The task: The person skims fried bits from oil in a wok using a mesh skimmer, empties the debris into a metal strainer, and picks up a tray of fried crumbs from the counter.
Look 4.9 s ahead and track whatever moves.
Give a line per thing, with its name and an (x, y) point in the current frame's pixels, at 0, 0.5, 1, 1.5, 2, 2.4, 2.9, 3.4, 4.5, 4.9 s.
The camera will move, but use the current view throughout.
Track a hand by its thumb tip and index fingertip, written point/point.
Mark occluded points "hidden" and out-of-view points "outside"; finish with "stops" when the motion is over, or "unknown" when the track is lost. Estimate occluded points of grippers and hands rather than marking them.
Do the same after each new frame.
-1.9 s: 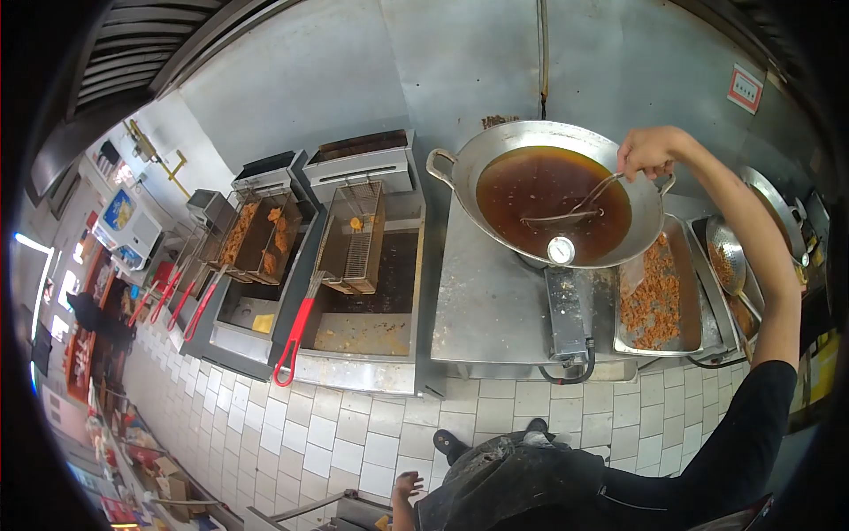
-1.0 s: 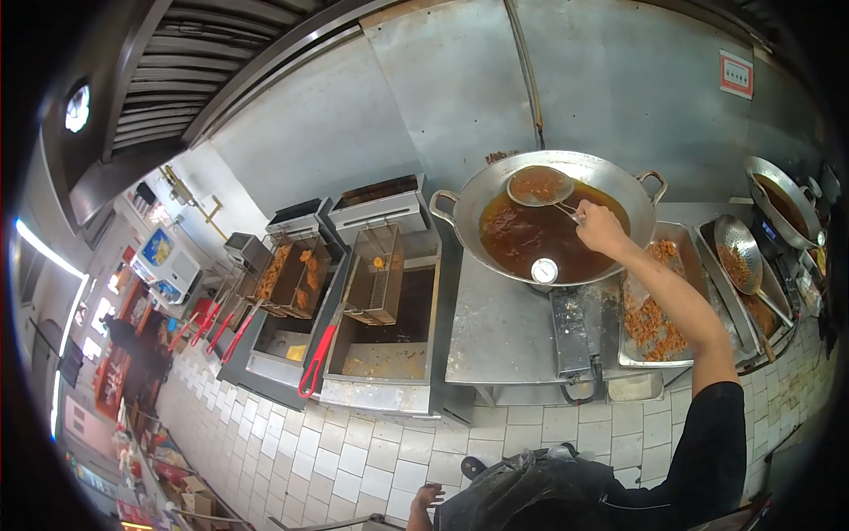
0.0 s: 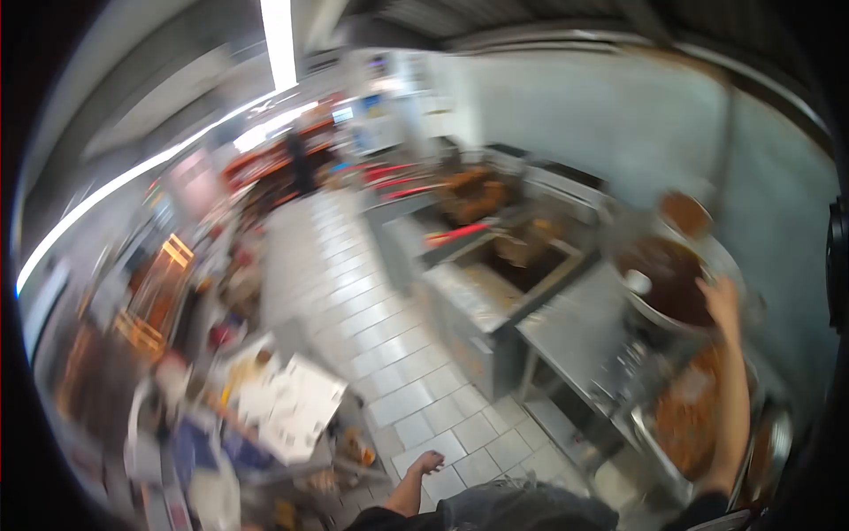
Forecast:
round wire mesh skimmer: (686, 216) (670, 275) (690, 266) (745, 203) (744, 244) (732, 303) (773, 221) (772, 241) hidden hidden
left hand: (445, 459)/(445, 459) outside outside outside outside outside outside outside outside outside
right hand: (703, 285)/(708, 285) (702, 315)/(707, 323) (711, 305)/(711, 315) (757, 307)/(751, 308) (761, 332)/(758, 341) (752, 343)/(752, 352) (773, 328)/(771, 332) (775, 339)/(772, 344) unknown

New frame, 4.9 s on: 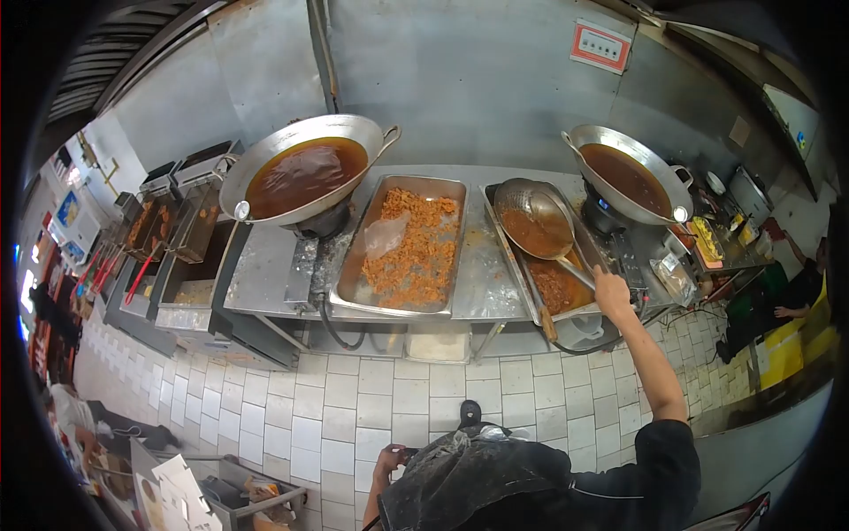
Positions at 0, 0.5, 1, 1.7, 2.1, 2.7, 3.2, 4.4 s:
round wire mesh skimmer: (544, 223) (530, 219) (546, 193) (264, 111) (181, 181) (204, 184) (230, 158) (200, 154)
left hand: (404, 452)/(404, 448) (392, 478)/(390, 476) (372, 450)/(372, 448) (272, 435)/(275, 432) (264, 417)/(268, 419) (219, 364)/(223, 362) (224, 374)/(229, 370) (230, 387)/(235, 382)
right hand: (603, 281)/(601, 274) (592, 272)/(591, 266) (574, 276)/(576, 268) (334, 130)/(347, 124) (212, 120)/(217, 124) (218, 161)/(222, 164) (235, 171)/(242, 167) (211, 192)/(211, 197)

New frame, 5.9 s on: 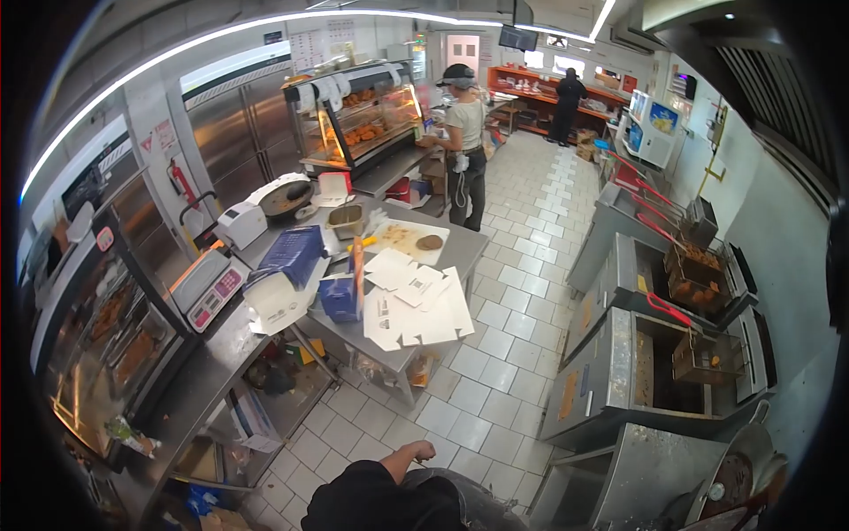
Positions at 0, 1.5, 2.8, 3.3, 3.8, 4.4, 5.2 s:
left hand: (431, 457)/(433, 458) (396, 517)/(397, 517) (447, 512)/(452, 514) outside outside outside outside

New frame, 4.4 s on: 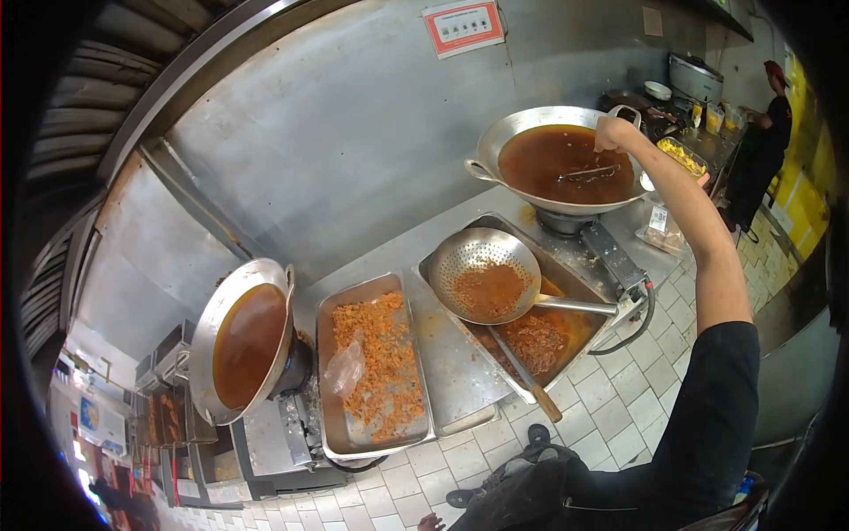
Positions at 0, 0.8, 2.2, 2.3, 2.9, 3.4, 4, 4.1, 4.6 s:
round wire mesh skimmer: (588, 173) (562, 132) (578, 104) (574, 81) (562, 100) (548, 121) (521, 110) (516, 96) (513, 125)
left hand: (428, 512)/(431, 509) (444, 514)/(442, 510) (433, 491)/(434, 487) (433, 490)/(434, 487) (427, 503)/(428, 501) (433, 504)/(433, 499) (437, 512)/(437, 508) stops
right hand: (600, 152)/(607, 145) (595, 157)/(600, 157) (640, 150)/(662, 160) (638, 143)/(657, 158) (616, 171)/(617, 180) (618, 174)/(620, 188) (601, 195)/(601, 205) (599, 194)/(598, 205) (597, 213)/(598, 220)

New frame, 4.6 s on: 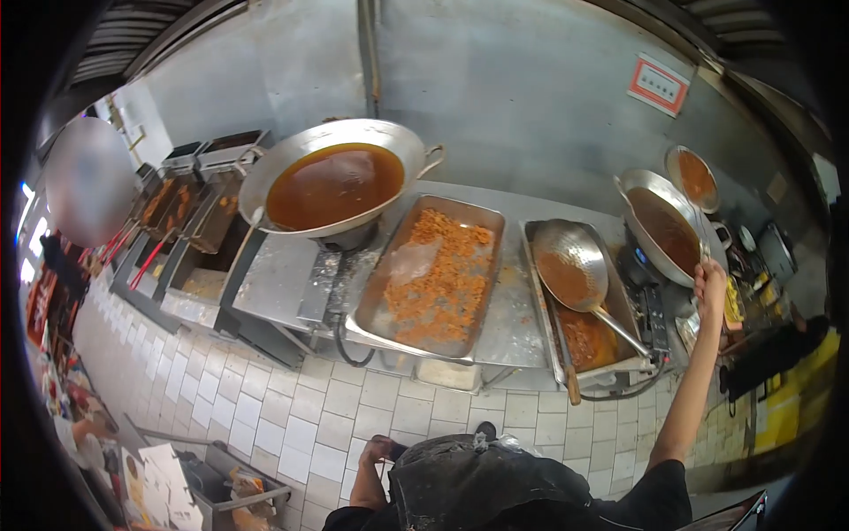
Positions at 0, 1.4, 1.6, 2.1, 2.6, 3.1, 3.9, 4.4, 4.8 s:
round wire mesh skimmer: (694, 179) (554, 244) (554, 244) (527, 219) (282, 188) (277, 218) (283, 160) (280, 150) (270, 140)
left hand: (391, 446)/(392, 442) (381, 444)/(384, 442) (372, 441)/(374, 439) (328, 442)/(331, 438) (322, 457)/(326, 450) (327, 474)/(330, 470) (312, 448)/(315, 443) (310, 457)/(313, 455) (327, 480)/(327, 475)
right hand: (705, 261)/(703, 266) (602, 336)/(604, 329) (590, 330)/(594, 322) (561, 316)/(571, 311) (355, 101)/(367, 96) (294, 130)/(293, 115) (306, 177)/(311, 174) (304, 175)/(309, 171) (318, 176)/(324, 150)

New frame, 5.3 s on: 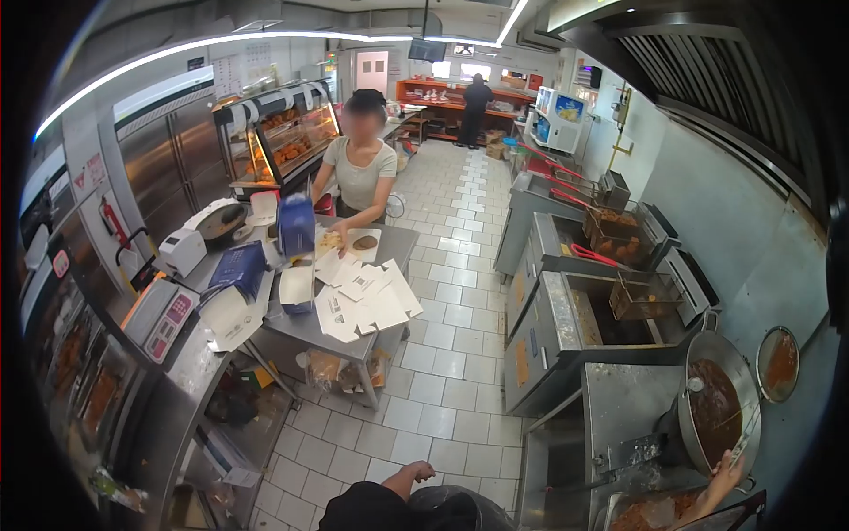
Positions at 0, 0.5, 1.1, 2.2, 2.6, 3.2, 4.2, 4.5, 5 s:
round wire mesh skimmer: (777, 365) (764, 367) (765, 369) hidden hidden hidden (717, 432) (721, 409) (742, 390)
left hand: (436, 475)/(437, 474) (420, 485)/(425, 478) (451, 476)/(455, 475) outside outside outside (441, 472)/(442, 474) (428, 488)/(432, 490) (453, 468)/(453, 470)
right hand: (731, 453)/(741, 451) (731, 441)/(728, 449) (717, 441)/(721, 437) unknown

